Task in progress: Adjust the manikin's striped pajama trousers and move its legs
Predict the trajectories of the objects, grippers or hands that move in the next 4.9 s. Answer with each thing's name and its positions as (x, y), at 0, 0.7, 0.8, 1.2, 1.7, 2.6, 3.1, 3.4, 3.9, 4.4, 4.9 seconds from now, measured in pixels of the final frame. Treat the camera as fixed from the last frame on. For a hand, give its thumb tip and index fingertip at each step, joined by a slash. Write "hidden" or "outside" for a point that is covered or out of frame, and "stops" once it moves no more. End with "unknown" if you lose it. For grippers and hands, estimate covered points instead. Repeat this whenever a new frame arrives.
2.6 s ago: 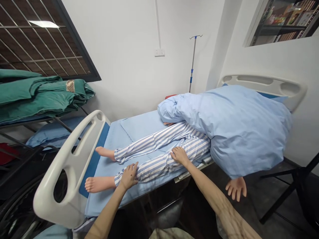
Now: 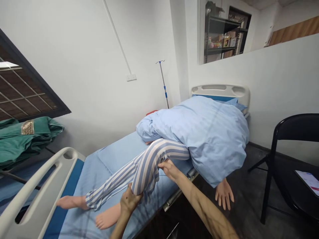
manikin leg in striped pajamas: (151, 160) (127, 192) (125, 193) (124, 201) (121, 206) (150, 168) (148, 169) (136, 183) (122, 193) (122, 189) (144, 168)
left hand: (140, 192)/(138, 186) (89, 227)/(96, 204) (82, 228)/(93, 205) (76, 235)/(91, 210) outside/(93, 212) (144, 198)/(141, 190) (135, 203)/(134, 193) (111, 215)/(113, 200) (76, 221)/(88, 201) (85, 222)/(93, 201) (131, 201)/(130, 190)
right hand: (159, 165)/(158, 159) (155, 189)/(158, 185) (155, 189)/(156, 185) (155, 197)/(155, 196) (155, 195)/(153, 192) (156, 172)/(155, 168) (155, 173)/(154, 170) (153, 182)/(154, 178) (151, 192)/(152, 192) (152, 188)/(155, 186) (155, 172)/(153, 167)

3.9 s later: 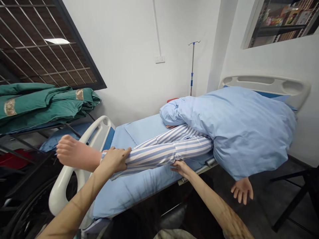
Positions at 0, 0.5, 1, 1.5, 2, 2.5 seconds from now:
manikin leg in striped pajamas: (152, 156) (153, 153) (168, 144) (172, 138) (156, 154) (154, 165)
left hand: (123, 163)/(129, 154) (127, 167)/(131, 156) (156, 166)/(155, 158) (165, 162)/(162, 155) (133, 168)/(134, 156) (127, 177)/(131, 166)
right hand: (174, 163)/(176, 164) (178, 160)/(180, 159) (184, 147)/(182, 143) (183, 142)/(182, 140) (175, 156)/(177, 156) (168, 169)/(170, 169)

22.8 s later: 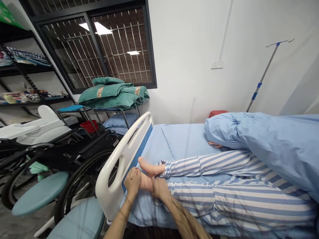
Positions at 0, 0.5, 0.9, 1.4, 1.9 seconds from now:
left hand: (136, 170)/(137, 170) (140, 171)/(139, 173) (139, 164)/(137, 168) (137, 169)/(135, 171) (140, 171)/(139, 174)

